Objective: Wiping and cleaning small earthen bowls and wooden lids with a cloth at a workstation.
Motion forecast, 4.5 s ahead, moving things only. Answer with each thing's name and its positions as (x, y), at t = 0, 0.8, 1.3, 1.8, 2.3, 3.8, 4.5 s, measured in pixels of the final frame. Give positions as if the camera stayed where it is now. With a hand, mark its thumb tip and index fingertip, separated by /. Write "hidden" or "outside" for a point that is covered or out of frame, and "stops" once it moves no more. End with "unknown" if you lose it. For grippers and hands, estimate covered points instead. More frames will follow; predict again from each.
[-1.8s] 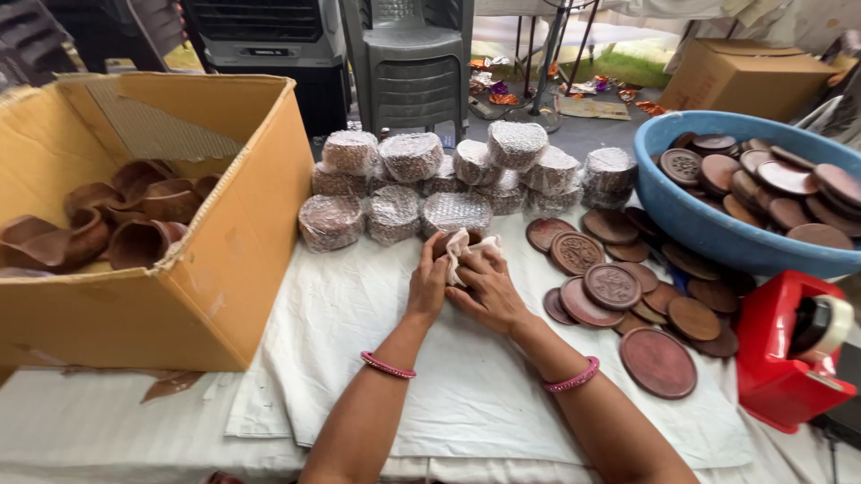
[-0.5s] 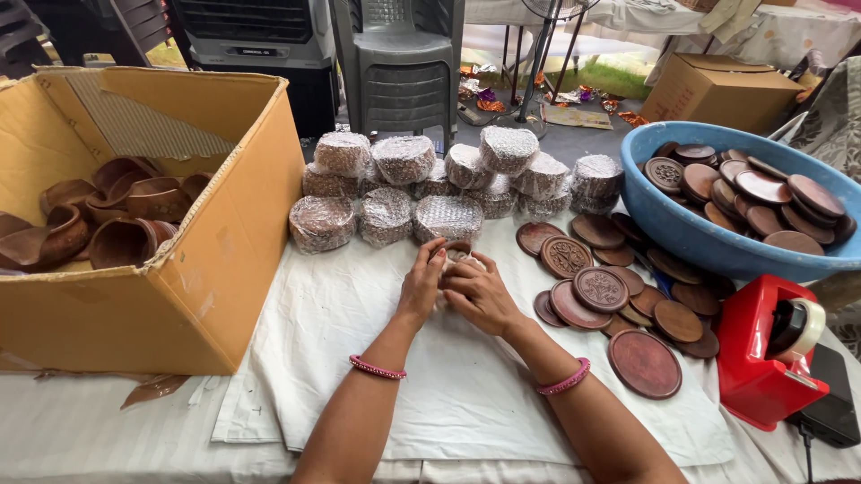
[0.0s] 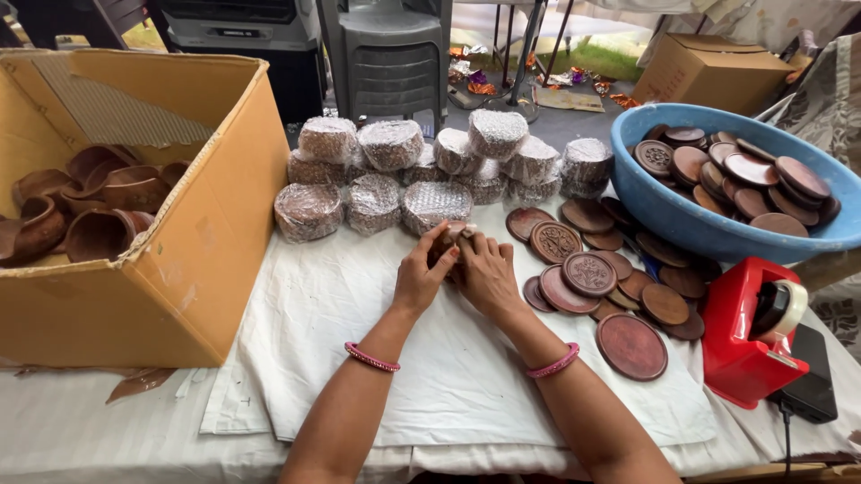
small brown bowl: (451, 243) (453, 247) (453, 247) (445, 248) (459, 249) (448, 270) (450, 273)
white cleaning cloth: (464, 235) (445, 241) (453, 246) (462, 226) (471, 251) (451, 229) (450, 235)
left hand: (456, 249)/(445, 221) (447, 242)/(442, 221) (457, 251)/(444, 222) (448, 249)/(433, 230) (442, 260)/(435, 211) (455, 268)/(436, 246) (443, 273)/(433, 267)
right hand: (451, 266)/(461, 234) (450, 279)/(436, 255) (454, 268)/(460, 261) (468, 238)/(474, 218) (472, 254)/(480, 248) (464, 251)/(453, 228) (464, 258)/(467, 231)

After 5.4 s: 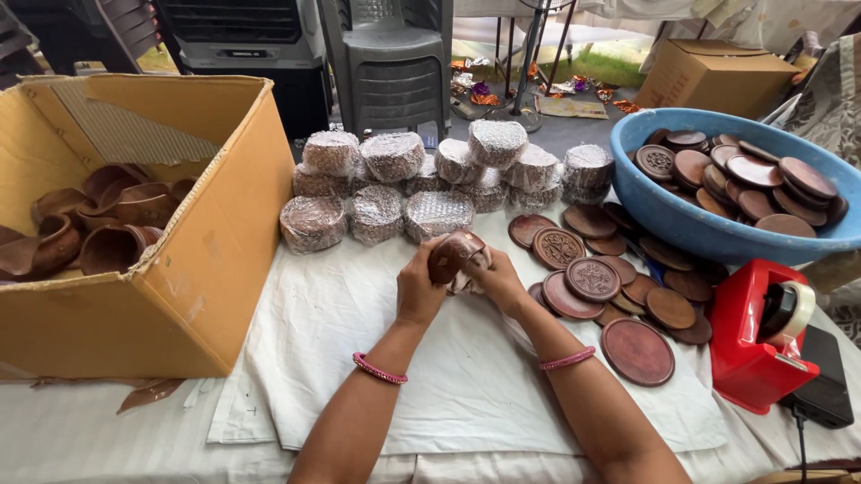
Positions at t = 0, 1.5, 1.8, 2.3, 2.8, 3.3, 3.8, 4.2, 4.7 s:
small brown bowl: (453, 258) (439, 251) (458, 269) (460, 260) (460, 269) (458, 277) (451, 283) (454, 266) (457, 266)
white cleaning cloth: (471, 269) (472, 261) (480, 241) (485, 252) (476, 251) (464, 263) (454, 258) (477, 249) (480, 254)
left hand: (451, 263)/(442, 237) (451, 250)/(410, 216) (475, 270)/(443, 225) (463, 273)/(446, 226) (460, 279)/(454, 229) (465, 287)/(451, 236) (449, 275)/(446, 238) stops
right hand: (462, 264)/(459, 255) (459, 265)/(466, 243) (485, 246)/(488, 211) (477, 256)/(477, 227) (477, 253)/(482, 233) (471, 260)/(466, 234) (462, 263)/(451, 241) (470, 261)/(476, 233) (478, 264)/(480, 250)

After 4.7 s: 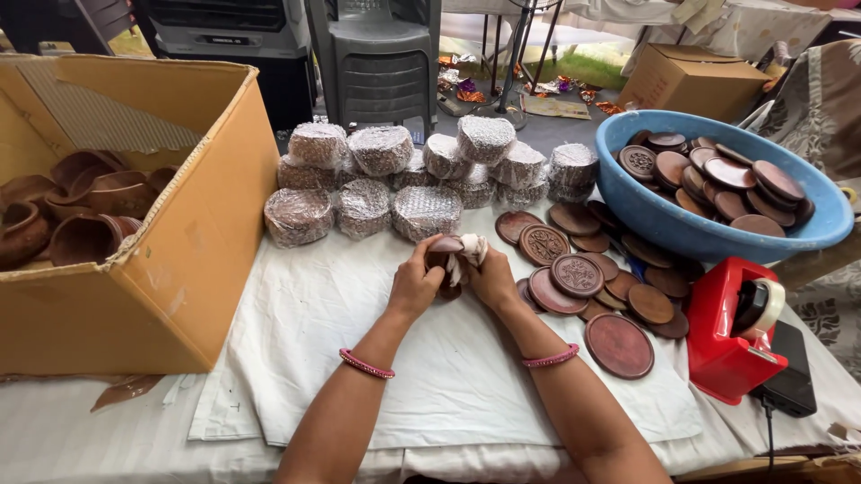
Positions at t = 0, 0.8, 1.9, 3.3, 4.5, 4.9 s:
small brown bowl: (444, 263) (450, 270) (429, 243) (449, 269) (437, 252) (424, 258)
white cleaning cloth: (467, 253) (463, 249) (435, 243) hidden (444, 250) (430, 264)
left hand: (437, 267)/(439, 237) (444, 264)/(442, 240) (397, 231)/(435, 230) (441, 253)/(436, 218) (427, 245)/(418, 212) (395, 234)/(428, 230)
right hand: (465, 262)/(467, 248) (466, 255)/(464, 228) (416, 298)/(417, 256) (472, 240)/(449, 242) (461, 236)/(434, 238) (438, 285)/(423, 281)

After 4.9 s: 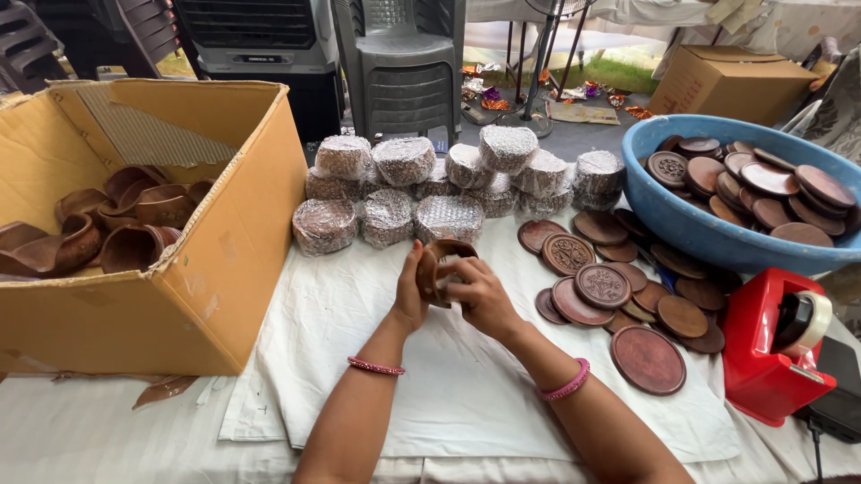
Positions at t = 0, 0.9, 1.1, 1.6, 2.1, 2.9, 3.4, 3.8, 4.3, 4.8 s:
small brown bowl: (443, 268) (457, 276) (451, 278) (449, 277) (455, 275) (467, 271) (449, 265) (450, 268) (453, 266) (449, 272)
white cleaning cloth: (448, 273) (467, 305) (467, 304) (447, 265) (453, 264) (474, 254) (448, 250) (458, 251) (474, 265) (459, 255)
left hand: (414, 244)/(447, 240) (458, 272)/(452, 235) (443, 265)/(451, 238) (425, 255)/(441, 243) (446, 271)/(432, 230) (464, 255)/(452, 233) (427, 244)/(455, 245) (433, 253)/(449, 236) (438, 250)/(445, 233) (425, 246)/(455, 249)
right hand: (456, 294)/(441, 290) (462, 286)/(454, 278) (455, 290)/(447, 274) (435, 312)/(437, 294) (447, 287)/(448, 264) (492, 242)/(461, 248) (447, 280)/(440, 274) (462, 275)/(458, 249) (474, 257)/(469, 252) (465, 289)/(457, 284)

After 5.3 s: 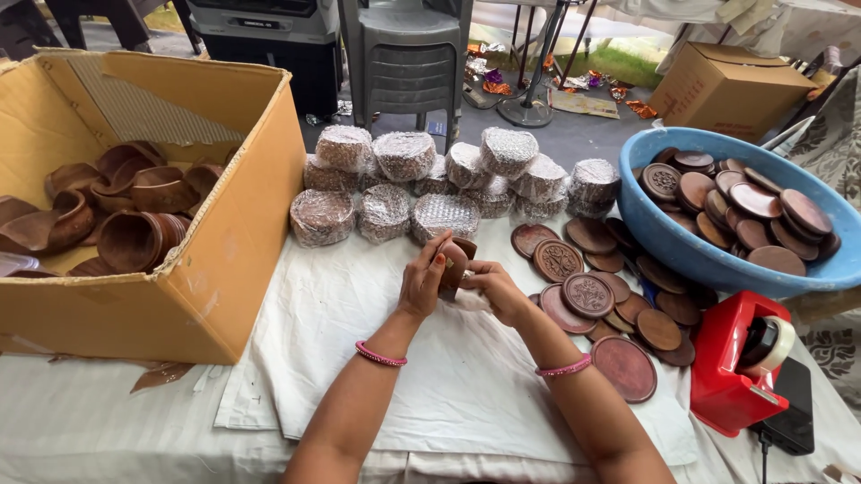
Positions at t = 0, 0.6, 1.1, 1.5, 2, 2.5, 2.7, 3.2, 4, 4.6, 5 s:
small brown bowl: (453, 266) (449, 262) (455, 268) (453, 261) (454, 258) (457, 286) (453, 273) (440, 260) (441, 272) (461, 256) (450, 279)
white cleaning cloth: (471, 293) (456, 274) (458, 252) (459, 234) (456, 233) (482, 253) (491, 261) (477, 240) (462, 246) (501, 278) (465, 251)
left hand: (438, 254)/(448, 229) (424, 242)/(451, 235) (443, 255)/(449, 229) (437, 247)/(443, 223) (445, 251)/(441, 222) (439, 243)/(464, 256) (427, 238)/(454, 246) (402, 238)/(436, 237) (412, 236)/(456, 233) (444, 242)/(451, 243) (428, 246)/(472, 244)
right hand: (462, 282)/(449, 269) (456, 292)/(451, 287) (457, 287)/(454, 289) (480, 248)/(459, 246) (443, 282)/(460, 245) (471, 292)/(451, 259) (491, 242)/(493, 253) (462, 278)/(472, 271) (439, 297)/(436, 278) (528, 231)/(510, 243) (446, 285)/(450, 254)

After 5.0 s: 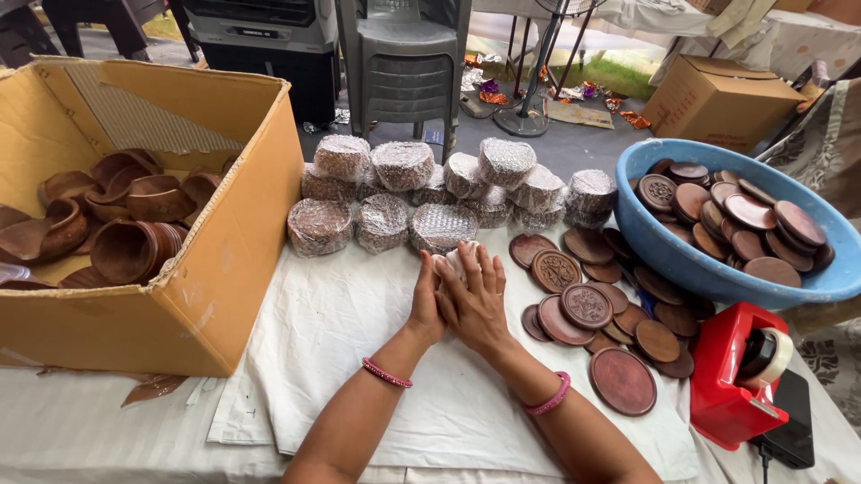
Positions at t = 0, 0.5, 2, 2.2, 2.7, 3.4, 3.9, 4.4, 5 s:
small brown bowl: (443, 286) (438, 287) (440, 289) (438, 287) (434, 282) (446, 297) (445, 270) (434, 272) (461, 288)
white cleaning cloth: (457, 258) (446, 252) (449, 250) (469, 263) (460, 285) (449, 276) (449, 270) (449, 263) (464, 264)
left hand: (422, 253)/(465, 251) (413, 257)/(453, 251) (417, 256)/(453, 246) (455, 272)/(473, 268) (407, 255)/(432, 255) (432, 258)/(436, 253) (429, 261)/(439, 241) (416, 253)/(445, 244) (466, 284)/(458, 249)
right hand: (439, 292)/(443, 261) (432, 285)/(426, 265) (436, 278)/(431, 254) (470, 260)/(470, 253) (461, 268)/(454, 274) (461, 269)/(449, 272) (445, 279)/(448, 269) (426, 300)/(438, 279) (484, 257)/(451, 272)

